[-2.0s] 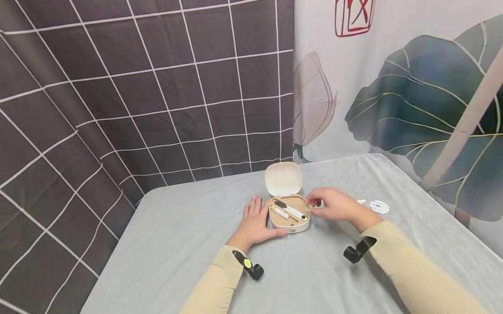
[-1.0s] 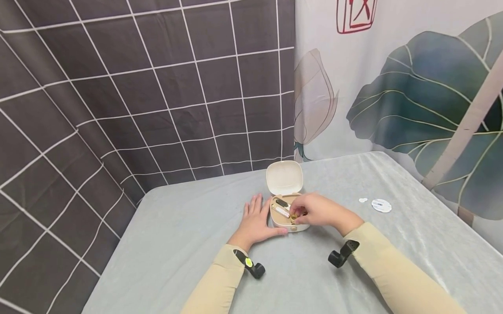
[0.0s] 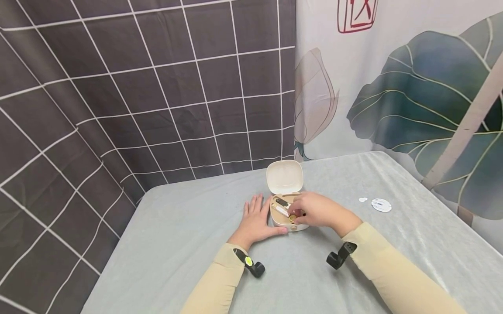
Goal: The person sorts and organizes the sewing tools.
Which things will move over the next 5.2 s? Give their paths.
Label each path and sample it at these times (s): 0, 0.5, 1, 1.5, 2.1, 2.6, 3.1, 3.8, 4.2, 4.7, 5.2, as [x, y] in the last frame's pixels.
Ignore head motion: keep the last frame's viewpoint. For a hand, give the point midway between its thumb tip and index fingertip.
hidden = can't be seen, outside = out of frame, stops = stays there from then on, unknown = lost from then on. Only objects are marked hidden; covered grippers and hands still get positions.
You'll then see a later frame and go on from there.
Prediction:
small white needle threader: [363, 200] [363, 200] [363, 200] [363, 200] [362, 200] [355, 192] [333, 186] [299, 199] [285, 210] [280, 214] [279, 218]
right hand: [296, 221] [321, 197] [360, 191] [367, 197] [369, 203] [361, 194] [339, 189] [306, 201] [290, 212] [288, 215] [298, 200]

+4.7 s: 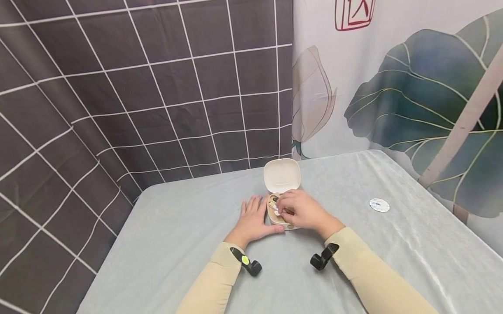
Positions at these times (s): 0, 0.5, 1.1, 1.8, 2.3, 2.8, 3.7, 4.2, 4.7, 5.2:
round white needle case: [380, 205] [380, 205] [380, 205] [378, 206] [377, 205] [355, 196] [309, 191] [296, 195] [292, 198] [294, 199]
right hand: [285, 214] [295, 198] [355, 186] [375, 206] [376, 207] [353, 197] [309, 194] [295, 197] [292, 201] [292, 201]

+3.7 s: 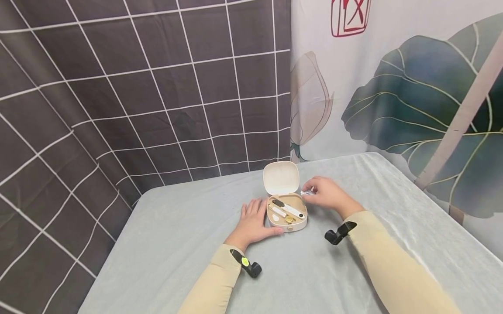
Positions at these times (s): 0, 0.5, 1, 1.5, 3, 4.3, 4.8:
round white needle case: [307, 193] [295, 196] [291, 200] [293, 201] [292, 197] [292, 197] hidden
right hand: [308, 195] [294, 199] [291, 203] [291, 203] [303, 162] [294, 174] [291, 183]

